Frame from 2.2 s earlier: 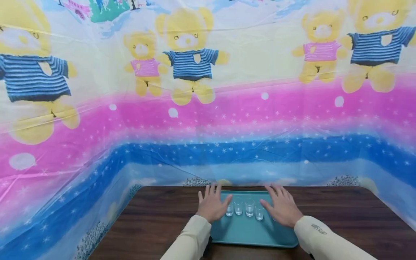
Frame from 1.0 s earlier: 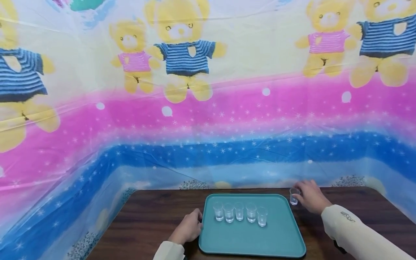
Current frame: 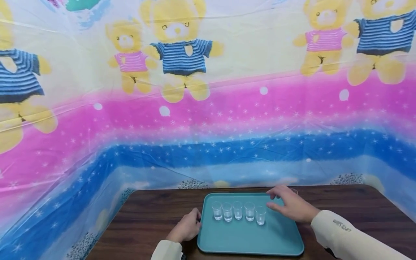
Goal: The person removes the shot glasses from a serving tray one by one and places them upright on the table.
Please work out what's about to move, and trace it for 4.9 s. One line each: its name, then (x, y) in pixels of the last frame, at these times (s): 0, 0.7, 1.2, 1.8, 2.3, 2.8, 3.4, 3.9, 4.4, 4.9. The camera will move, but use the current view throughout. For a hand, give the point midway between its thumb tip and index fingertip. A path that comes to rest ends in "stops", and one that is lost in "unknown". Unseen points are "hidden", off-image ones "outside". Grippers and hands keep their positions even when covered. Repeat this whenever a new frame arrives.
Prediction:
clear shot glass: (261, 215) (262, 215) (289, 200) (296, 204) stops
clear shot glass: (250, 212) (250, 212) (250, 212) (250, 212) (250, 212) (250, 212) (250, 212) (260, 210) (288, 207) (299, 210)
right hand: (259, 196) (255, 205) (279, 193) (287, 195) (282, 193) (254, 203) (242, 204) (252, 202) (279, 200) (289, 202)

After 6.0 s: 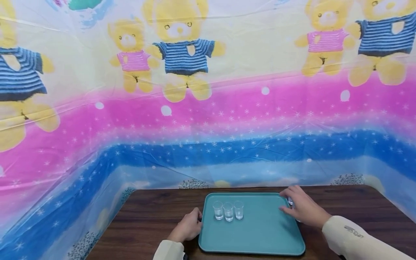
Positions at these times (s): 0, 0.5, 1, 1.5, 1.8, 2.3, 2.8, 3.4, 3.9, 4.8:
clear shot glass: (239, 211) (239, 211) (238, 211) (244, 210) (261, 209) (281, 209) (303, 216) (308, 223) (308, 221) (307, 219)
right hand: (271, 199) (240, 201) (231, 201) (237, 200) (252, 199) (272, 200) (294, 207) (299, 210) (303, 213) (279, 205)

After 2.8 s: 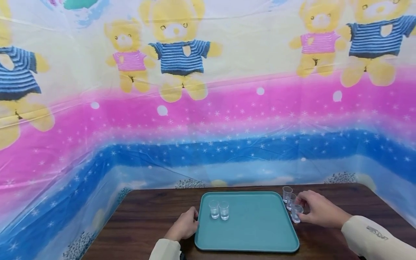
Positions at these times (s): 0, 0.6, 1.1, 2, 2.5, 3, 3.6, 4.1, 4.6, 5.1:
clear shot glass: (296, 214) (302, 220) (301, 218) (298, 213) stops
clear shot glass: (224, 211) (224, 211) (224, 211) (224, 211) (224, 211) (224, 211) (227, 211) (255, 210) (280, 213) (302, 222)
right hand: (288, 205) (293, 208) (297, 210) (273, 203) (248, 200) (222, 201) (220, 202) (247, 204) (272, 207) (292, 212)

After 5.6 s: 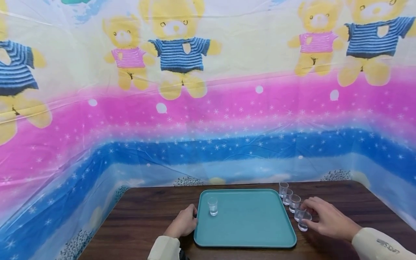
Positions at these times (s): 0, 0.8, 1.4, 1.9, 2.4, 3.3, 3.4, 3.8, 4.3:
clear shot glass: (213, 207) (213, 207) (213, 207) (213, 207) (213, 207) (235, 206) (243, 207) (274, 210) (299, 222)
right hand: (292, 212) (270, 207) (238, 203) (217, 200) (207, 199) (228, 198) (235, 198) (265, 201) (290, 213)

